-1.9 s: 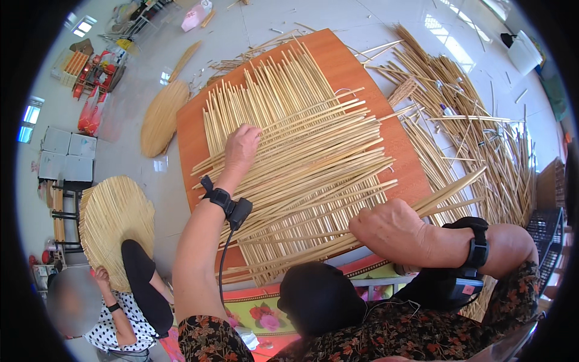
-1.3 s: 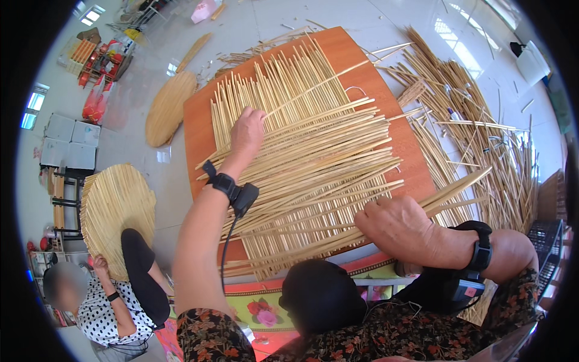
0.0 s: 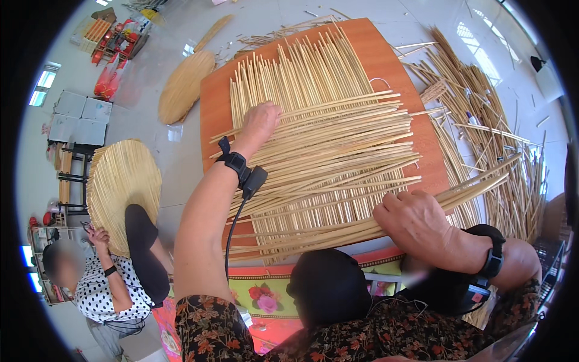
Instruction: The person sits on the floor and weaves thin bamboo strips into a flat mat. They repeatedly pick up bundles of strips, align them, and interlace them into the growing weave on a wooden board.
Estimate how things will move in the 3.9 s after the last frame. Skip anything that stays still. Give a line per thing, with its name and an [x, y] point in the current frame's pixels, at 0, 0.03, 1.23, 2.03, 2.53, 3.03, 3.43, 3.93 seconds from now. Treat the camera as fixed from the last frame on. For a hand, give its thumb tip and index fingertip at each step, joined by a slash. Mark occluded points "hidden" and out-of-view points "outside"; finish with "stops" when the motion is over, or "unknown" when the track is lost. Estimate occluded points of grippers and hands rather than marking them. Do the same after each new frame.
small bundle of long bamboo strips: [389, 220] [390, 220] [343, 131] [384, 80] [381, 72] [371, 67] [370, 69] [366, 68]
left hand: [276, 119]/[277, 118] [275, 119]/[276, 117] [217, 146]/[214, 110] [327, 180]/[304, 150] [333, 187]/[316, 154] [323, 163]/[300, 138] [321, 166]/[297, 141] [318, 164]/[300, 142]
right hand: [390, 222]/[393, 221] [390, 222]/[393, 220] [417, 166]/[423, 155] [444, 147]/[450, 136] [446, 148]/[452, 137] [443, 150]/[449, 137] stops

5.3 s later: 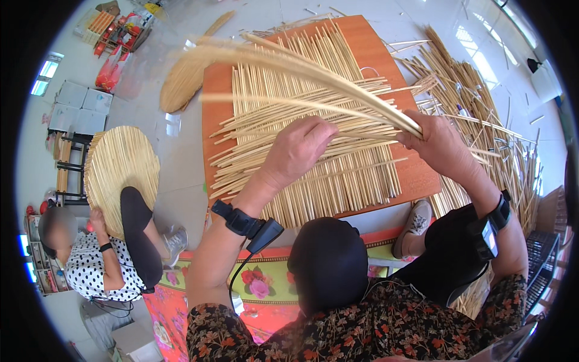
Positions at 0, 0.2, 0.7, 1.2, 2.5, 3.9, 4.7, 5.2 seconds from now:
small bundle of long bamboo strips: [330, 80] [346, 67] [374, 57] [372, 49] [400, 19] [418, 53] [420, 64] [415, 57]
left hand: [328, 140]/[332, 130] [309, 147]/[308, 132] [313, 172]/[301, 145] [322, 164]/[301, 137] [315, 172]/[298, 142] [302, 179]/[295, 158] [327, 175]/[322, 144] [315, 164]/[300, 133]
right hand: [404, 136]/[408, 131] [411, 127]/[418, 124] [415, 118]/[419, 108] [416, 114]/[425, 112] [435, 97]/[440, 93] [429, 97]/[434, 94] [424, 99]/[430, 99] [425, 101]/[431, 98]

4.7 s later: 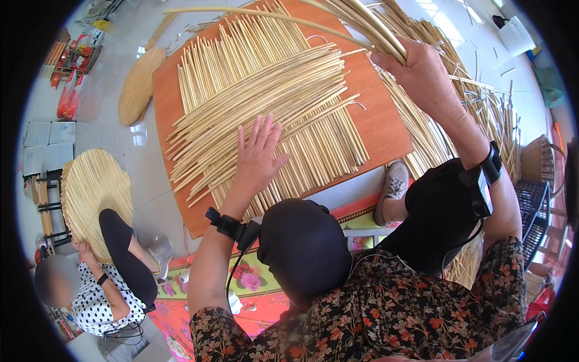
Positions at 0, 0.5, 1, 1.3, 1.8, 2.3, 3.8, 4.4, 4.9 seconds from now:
small bundle of long bamboo strips: [364, 20] [357, 14] [350, 12] [343, 14] [333, 10] [316, 4] [305, 9] [303, 7] [345, 28]
left hand: [286, 155]/[275, 124] [272, 145]/[250, 117] [269, 144]/[253, 114] [278, 153]/[269, 123] [276, 150]/[258, 123] [272, 142]/[253, 116] [263, 102]/[241, 83] [256, 93]/[234, 76] [370, 75]/[366, 37]
right hand: [374, 56]/[382, 56] [374, 58]/[383, 55] [373, 60]/[383, 57] [371, 64]/[381, 60] [373, 63]/[382, 63] [372, 66]/[382, 64] [367, 70]/[375, 67] [374, 74]/[382, 71] [410, 131]/[417, 127]

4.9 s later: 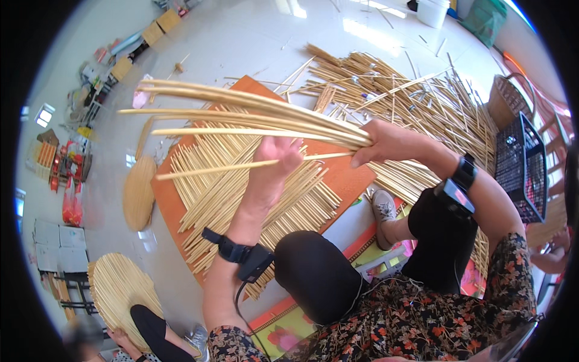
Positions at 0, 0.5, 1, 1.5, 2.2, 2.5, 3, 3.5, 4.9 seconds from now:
small bundle of long bamboo strips: [276, 113] [399, 102] [411, 164] [428, 137] [463, 191] [318, 274] outside outside hidden
left hand: [293, 145]/[290, 115] [469, 142]/[461, 144] [461, 200]/[456, 197] [405, 156]/[396, 147] [356, 170]/[348, 155] [293, 298]/[316, 255] outside outside [298, 221]/[298, 228]
right hand: [353, 165]/[360, 158] [411, 177]/[410, 171] [408, 206]/[410, 202] [423, 194]/[423, 193] [440, 215]/[437, 221] [320, 285]/[323, 277] outside/[275, 361] [265, 216]/[260, 211] [435, 213]/[432, 213]

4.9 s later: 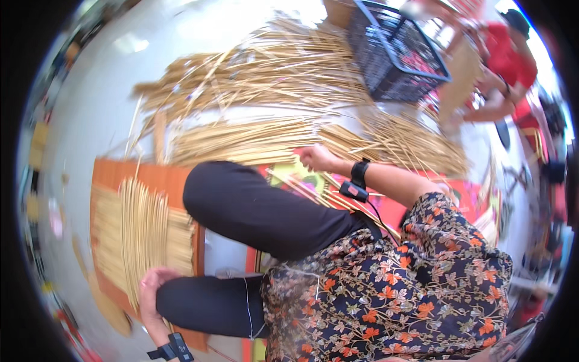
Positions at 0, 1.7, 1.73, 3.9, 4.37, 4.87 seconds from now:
thick bundle of bamboo strips: hidden hidden hidden [391, 179] [363, 172] [378, 159]
left hand: [154, 275]/[167, 275] [129, 251]/[146, 263] [128, 251]/[145, 263] [143, 253]/[156, 264] [155, 213]/[155, 207] [352, 173]/[348, 137]
right hand: [304, 160]/[302, 162] [418, 170]/[419, 150] [413, 170]/[413, 146] [386, 184]/[386, 175] [357, 172]/[358, 168] [306, 179]/[306, 174]

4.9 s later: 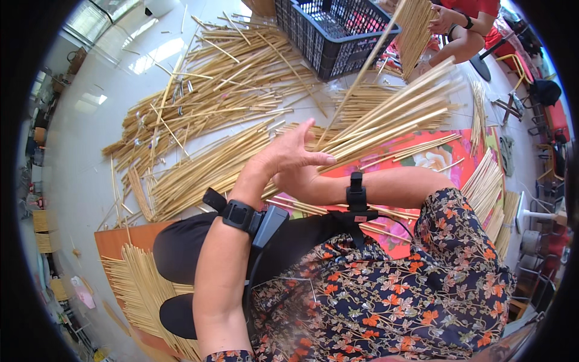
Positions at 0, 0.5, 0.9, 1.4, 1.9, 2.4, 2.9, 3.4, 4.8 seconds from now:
thick bundle of bamboo strips: [353, 138] [298, 87] [160, 119] [223, 109] [219, 118] [233, 132] [242, 132] [241, 137] [124, 254]
left hand: [329, 162]/[314, 124] [288, 150]/[283, 127] [186, 114]/[179, 107] [261, 147]/[248, 130] [264, 162]/[232, 122] [268, 170]/[249, 137] [270, 174]/[260, 149] [273, 178]/[265, 156] [107, 217]/[94, 204]
right hand: [284, 181]/[282, 175] [252, 183]/[248, 177] [203, 176]/[196, 143] [213, 155]/[188, 112] [214, 172]/[200, 152] [232, 179]/[218, 161] [240, 178]/[228, 165] [242, 186]/[227, 169] [78, 289]/[69, 279]

